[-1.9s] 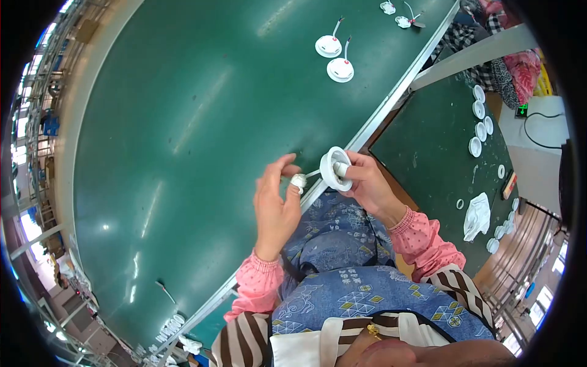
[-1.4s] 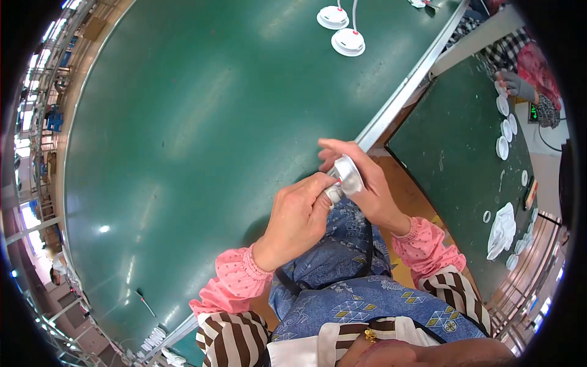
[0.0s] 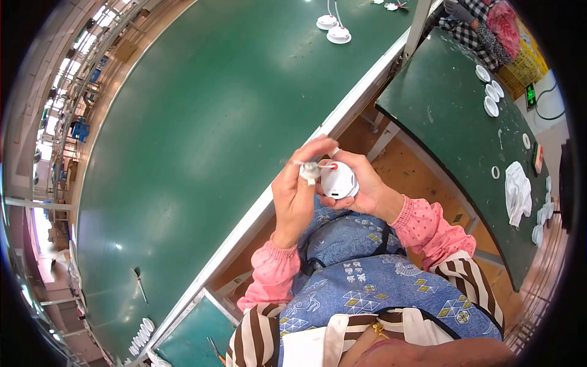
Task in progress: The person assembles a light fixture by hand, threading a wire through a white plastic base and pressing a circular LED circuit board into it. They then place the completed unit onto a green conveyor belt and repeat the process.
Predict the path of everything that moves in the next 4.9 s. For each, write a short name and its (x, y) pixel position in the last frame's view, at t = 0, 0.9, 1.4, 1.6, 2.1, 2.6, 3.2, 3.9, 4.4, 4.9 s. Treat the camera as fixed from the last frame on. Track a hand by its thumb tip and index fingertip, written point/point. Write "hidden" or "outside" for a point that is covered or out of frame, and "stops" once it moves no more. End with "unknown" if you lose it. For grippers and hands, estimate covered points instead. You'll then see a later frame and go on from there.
white round light fixture with wire: (338, 181) (327, 208) (330, 199) (333, 196) (334, 187) (332, 192) (306, 72) (301, 67) stops
left hand: (313, 161)/(321, 144) (296, 162)/(312, 160) (309, 191)/(310, 181) (307, 188)/(309, 182) (318, 186)/(323, 179) (314, 187)/(318, 186) (299, 64)/(296, 63) (293, 106)/(299, 97) (287, 112)/(284, 103) (146, 277)/(143, 279)
right hand: (332, 148)/(320, 171) (318, 178)/(311, 204) (323, 172)/(316, 189) (327, 173)/(319, 185) (330, 166)/(324, 174) (326, 170)/(317, 178) (399, 205)/(398, 209) (397, 231)/(396, 234) (409, 204)/(408, 207) (419, 188)/(418, 191)

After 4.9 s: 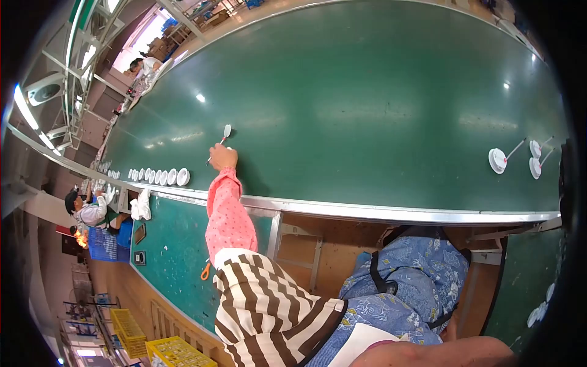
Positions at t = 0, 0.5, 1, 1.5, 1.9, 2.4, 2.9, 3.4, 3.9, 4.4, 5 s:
LED circuit board with wire: (227, 131) (232, 134) (369, 118) (496, 261) (490, 269) (490, 276) (493, 281) (484, 254) (466, 231) (479, 240) (504, 256)
white round plastic base: (182, 176) (182, 176) (182, 176) (182, 176) (182, 176) (182, 176) (182, 176) (182, 176) (201, 180) (333, 139) (436, 147)
left hand: (227, 148)/(221, 146) (226, 142)/(223, 143) (353, 127)/(358, 125) (482, 254)/(479, 256) (477, 266)/(469, 276) (473, 275)/(467, 279) (441, 263)/(452, 261) (355, 184)/(354, 160) (201, 176)/(180, 179) (340, 154)/(323, 124) (421, 159)/(432, 126)
right hand: (452, 314)/(450, 315) (455, 307)/(452, 310) (479, 279)/(479, 273) (496, 264)/(494, 254) (488, 271)/(487, 263) (492, 274)/(487, 270) (498, 283)/(495, 275) (485, 255)/(484, 248) (469, 233)/(467, 224) (479, 241)/(477, 232) (505, 254)/(501, 249)

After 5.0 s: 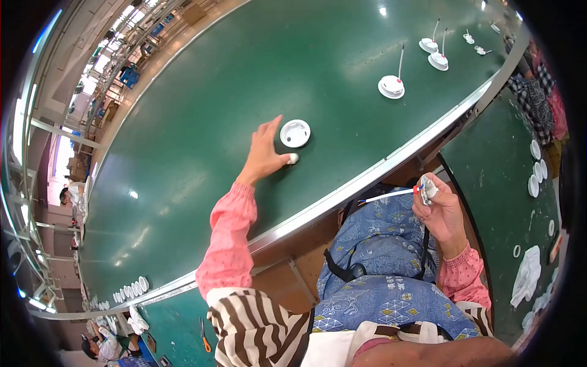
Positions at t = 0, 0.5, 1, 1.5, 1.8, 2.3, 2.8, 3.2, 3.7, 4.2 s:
LED circuit board with wire: (427, 190) (427, 193) (410, 205) (404, 201) (416, 198) (420, 206) (419, 219) (424, 220) (431, 233) (423, 217)
white round plastic base: (295, 133) (358, 167) (379, 182) (399, 198) (413, 194) (417, 200) (421, 210) (423, 219) (427, 233) (417, 217)
left hand: (289, 154)/(279, 118) (362, 187)/(355, 143) (377, 201)/(379, 157) (396, 211)/(403, 168) (405, 209)/(416, 164) (404, 221)/(413, 177) (406, 226)/(403, 183) (405, 231)/(404, 233) (409, 240)/(410, 249) (403, 230)/(409, 238)
right hand: (431, 184)/(424, 181) (428, 189)/(421, 181) (411, 204)/(406, 196) (411, 202)/(408, 191) (421, 202)/(421, 192) (424, 208)/(425, 202) (425, 221)/(426, 214) (434, 226)/(437, 205) (419, 246)/(420, 225) (409, 225)/(407, 199)

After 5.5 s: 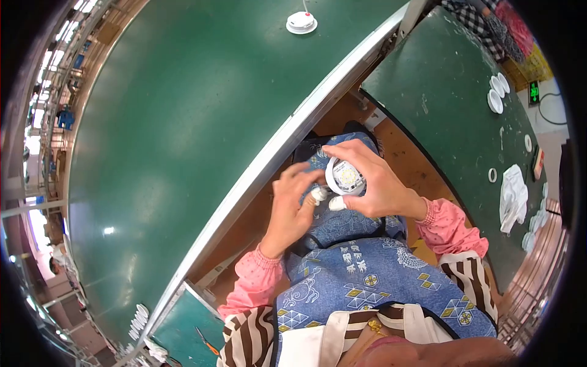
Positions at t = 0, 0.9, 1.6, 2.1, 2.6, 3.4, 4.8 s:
LED circuit board with wire: (347, 176) (333, 174) (334, 179) (331, 168) (334, 180) (326, 180) (339, 176)
white round plastic base: (345, 176) (334, 174) (334, 179) (334, 170) (335, 181) (328, 182) (341, 178)
left hand: (316, 189)/(321, 172) (330, 183)/(322, 162) (330, 179)/(329, 166) (332, 184)/(318, 158) (329, 184)/(328, 165) (315, 181)/(318, 161) (317, 186)/(318, 160)
right hand: (343, 197)/(331, 151) (356, 173)/(354, 167) (349, 176)/(339, 162) (344, 166)/(341, 154) (342, 174)/(340, 167) (335, 175)/(330, 166) (343, 174)/(336, 162)

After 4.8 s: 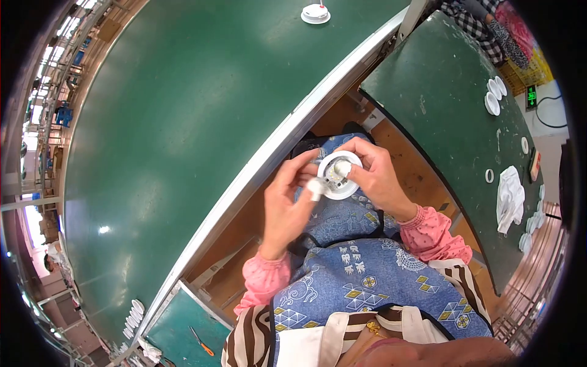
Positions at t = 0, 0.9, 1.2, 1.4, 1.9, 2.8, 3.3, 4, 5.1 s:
white round plastic base: (340, 175) (352, 179) (349, 168) (344, 169) (346, 161) (280, 52) (285, 31) stops
white round plastic base: (138, 306) (138, 306) (138, 306) (138, 306) (138, 306) (138, 306) (138, 306) (138, 306) (128, 220)
left hand: (316, 182)/(318, 157) (328, 176)/(334, 170) (327, 184)/(336, 174) (322, 183)/(329, 173) (310, 167)/(308, 137) (251, 25)/(260, 28) (271, 62)/(270, 46) (140, 236)/(129, 234) (139, 210)/(120, 209)
right hand: (342, 170)/(335, 159) (343, 166)/(335, 162) (338, 154)/(333, 152) (336, 153)/(326, 156) (344, 128)/(323, 151) (379, 136)/(362, 139) (406, 155)/(391, 156) (306, 154)/(297, 156) (316, 177)/(309, 178)

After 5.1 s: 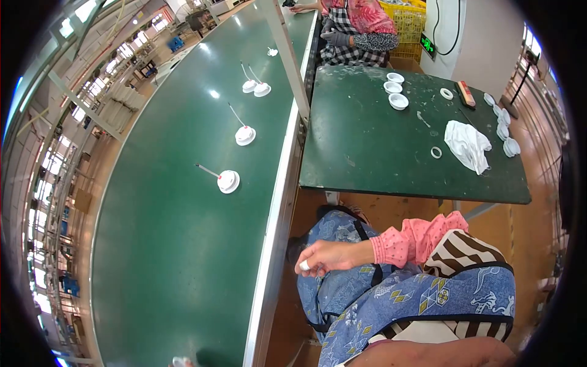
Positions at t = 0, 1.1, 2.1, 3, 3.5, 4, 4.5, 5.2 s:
white round plastic base: (181, 362) (201, 239) stops
left hand: (187, 352)/(170, 357) (210, 303)/(200, 304) (210, 297)/(201, 295) (211, 294)/(202, 295) (210, 296)/(199, 291) outside outside outside
right hand: (303, 268)/(300, 272) (309, 216)/(306, 219) (309, 207)/(305, 210) (198, 278)/(197, 282) (206, 287)/(204, 288) (212, 287)/(210, 289) (216, 281)/(214, 285) (218, 286)/(216, 288)

